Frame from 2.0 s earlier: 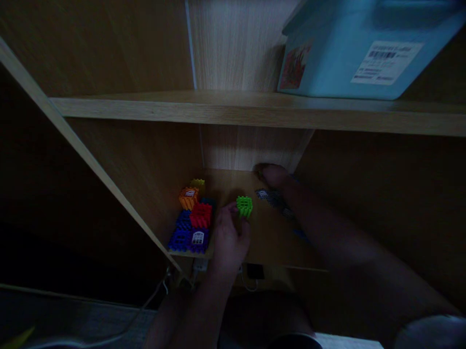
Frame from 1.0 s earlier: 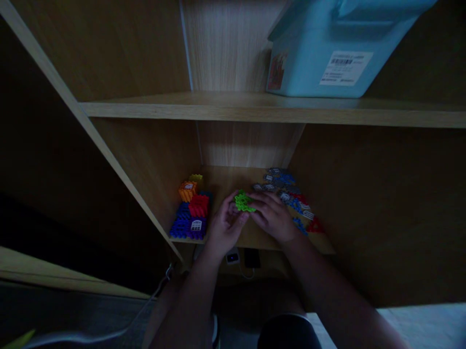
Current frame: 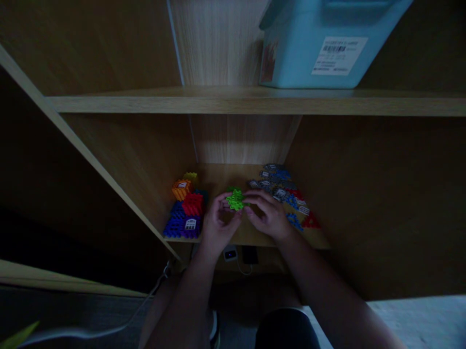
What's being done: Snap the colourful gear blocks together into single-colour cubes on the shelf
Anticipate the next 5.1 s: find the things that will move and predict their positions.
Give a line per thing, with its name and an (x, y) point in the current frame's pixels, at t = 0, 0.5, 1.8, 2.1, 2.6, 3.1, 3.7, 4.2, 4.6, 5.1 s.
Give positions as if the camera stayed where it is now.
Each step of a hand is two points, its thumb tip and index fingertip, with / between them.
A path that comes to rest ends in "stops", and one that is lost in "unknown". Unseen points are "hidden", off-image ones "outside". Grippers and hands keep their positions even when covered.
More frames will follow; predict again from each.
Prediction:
flat green gear block: (235, 200) (235, 198) (235, 197) (250, 183) (236, 188) (235, 190) (235, 192) (235, 191) hidden hidden
flat green gear block: hidden hidden hidden (248, 213) (257, 233) (258, 233) (258, 232) (258, 233) (249, 214) (239, 202)
left hand: (240, 212)/(232, 195) (239, 210)/(230, 195) (239, 209)/(229, 195) (247, 226)/(243, 207) (256, 247)/(257, 224) (257, 248)/(257, 225) (256, 247)/(257, 224) (256, 247)/(258, 225) (250, 226)/(246, 207) (243, 214)/(234, 197)
right hand: (246, 209)/(241, 202) (251, 204)/(238, 201) (244, 206)/(245, 200) (252, 192)/(258, 185) (239, 196)/(245, 183) (238, 197)/(244, 182) (237, 198)/(244, 182) (236, 198)/(243, 183) (249, 190)/(250, 183) (243, 211)/(243, 193)

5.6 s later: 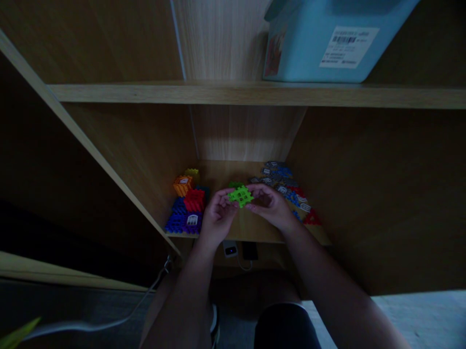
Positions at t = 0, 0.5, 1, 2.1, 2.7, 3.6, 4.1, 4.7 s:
flat green gear block: (241, 196) (249, 190) (241, 190) (243, 184) (236, 185) stops
flat green gear block: hidden (236, 193) (235, 193) (238, 216) (250, 231) stops
left hand: (239, 203)/(234, 192) (236, 201)/(237, 197) (237, 201)/(237, 201) (232, 202)/(235, 216) (248, 218)/(245, 234) stops
right hand: (246, 206)/(246, 190) (254, 194)/(258, 190) (242, 209)/(238, 200) (248, 192)/(253, 185) (240, 192)/(248, 181) stops

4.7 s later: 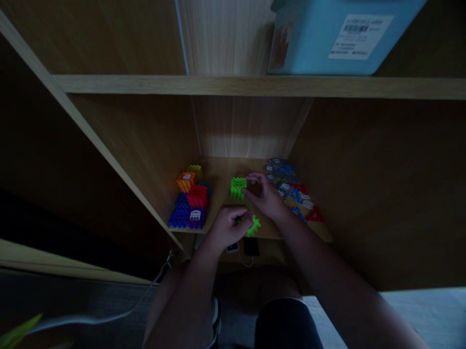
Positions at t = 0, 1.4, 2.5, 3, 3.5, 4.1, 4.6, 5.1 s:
flat green gear block: (253, 226) (242, 185) (240, 182) stops
left hand: (251, 214)/(248, 229) (239, 204)/(239, 184) (236, 195)/(230, 188) (256, 213)/(247, 227) stops

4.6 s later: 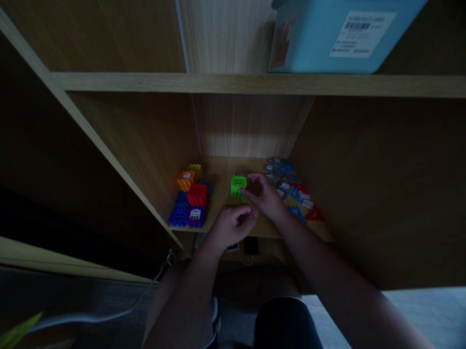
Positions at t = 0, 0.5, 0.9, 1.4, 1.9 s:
green gear-block cube: (238, 188) (238, 188) (238, 188) (237, 186) (225, 178)
flat green gear block: (240, 181) (240, 181) (240, 181) (238, 181) (226, 173)
right hand: (242, 189)/(248, 178) (242, 189)/(248, 177) (241, 197)/(249, 177) (239, 198)/(245, 178) (229, 190)/(232, 173)

